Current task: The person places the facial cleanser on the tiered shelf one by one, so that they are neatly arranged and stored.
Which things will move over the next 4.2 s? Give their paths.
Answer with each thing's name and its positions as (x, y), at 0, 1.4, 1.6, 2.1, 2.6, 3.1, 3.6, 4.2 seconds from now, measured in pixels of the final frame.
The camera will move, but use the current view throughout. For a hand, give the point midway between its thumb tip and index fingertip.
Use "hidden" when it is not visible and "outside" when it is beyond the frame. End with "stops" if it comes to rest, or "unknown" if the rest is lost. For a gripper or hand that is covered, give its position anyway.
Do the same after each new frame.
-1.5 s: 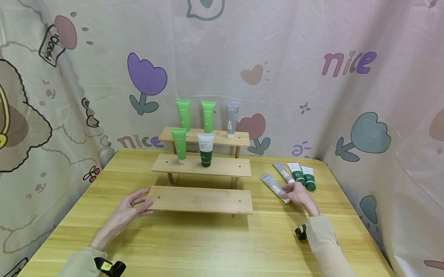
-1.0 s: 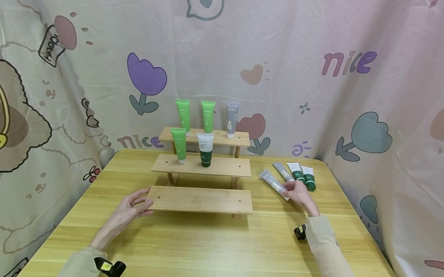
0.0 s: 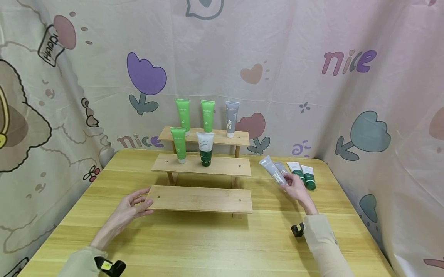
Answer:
gray facial cleanser tube: (274, 172) (268, 160) (267, 158) (259, 153) (252, 150) (245, 149) (240, 148) (235, 148)
right hand: (278, 182) (267, 171) (264, 169) (256, 164) (249, 160) (241, 158) (235, 157) (229, 158)

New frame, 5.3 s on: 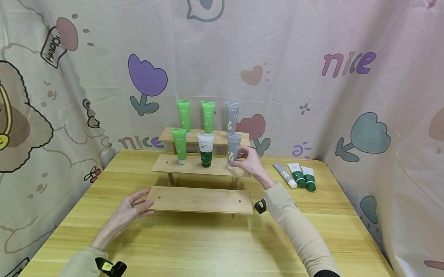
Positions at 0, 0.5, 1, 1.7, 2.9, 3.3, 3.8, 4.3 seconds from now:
right hand: (226, 160) (227, 159) (230, 159) (261, 160) (283, 176) (283, 177) stops

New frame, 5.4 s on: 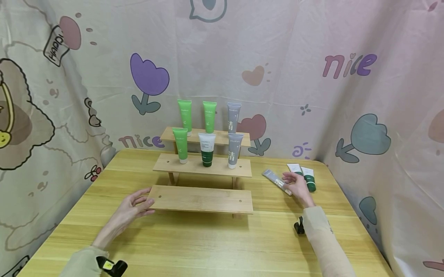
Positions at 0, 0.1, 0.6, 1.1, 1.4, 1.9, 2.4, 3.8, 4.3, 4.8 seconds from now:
gray facial cleanser tube: (277, 182) (277, 182) (277, 181) (276, 182) (276, 181) (278, 179) (278, 175) (276, 157) (273, 153) (268, 152)
right hand: (281, 182) (280, 182) (279, 185) (279, 185) (279, 185) (280, 184) (278, 180) (274, 163) (271, 160) (265, 159)

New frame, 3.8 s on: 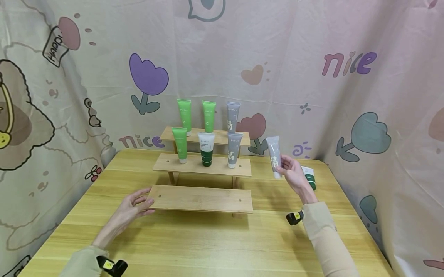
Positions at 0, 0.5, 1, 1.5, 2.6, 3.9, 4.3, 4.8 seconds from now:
gray facial cleanser tube: (275, 156) (273, 152) (268, 152) (260, 153) (231, 160) (184, 175) (179, 178) (178, 179)
right hand: (274, 162) (271, 159) (265, 159) (255, 161) (225, 167) (178, 181) (173, 183) (171, 184)

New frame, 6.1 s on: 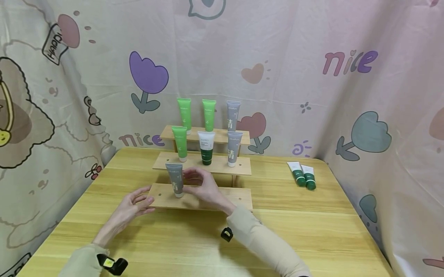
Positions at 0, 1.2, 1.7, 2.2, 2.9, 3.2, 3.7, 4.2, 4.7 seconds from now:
right hand: (177, 182) (275, 171) (286, 175) (288, 177) stops

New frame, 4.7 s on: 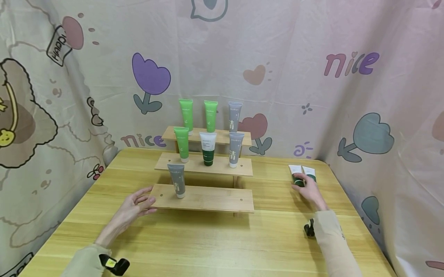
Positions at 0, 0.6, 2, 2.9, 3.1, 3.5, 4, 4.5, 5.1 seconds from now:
white and dark green cleanser tube: (297, 175) (296, 181) (288, 186) (287, 186) (287, 185) (288, 184) (288, 182) (288, 178) (287, 173)
right hand: (291, 181) (291, 182) (289, 187) (288, 189) (288, 188) (289, 188) (288, 185) (286, 182) (283, 175)

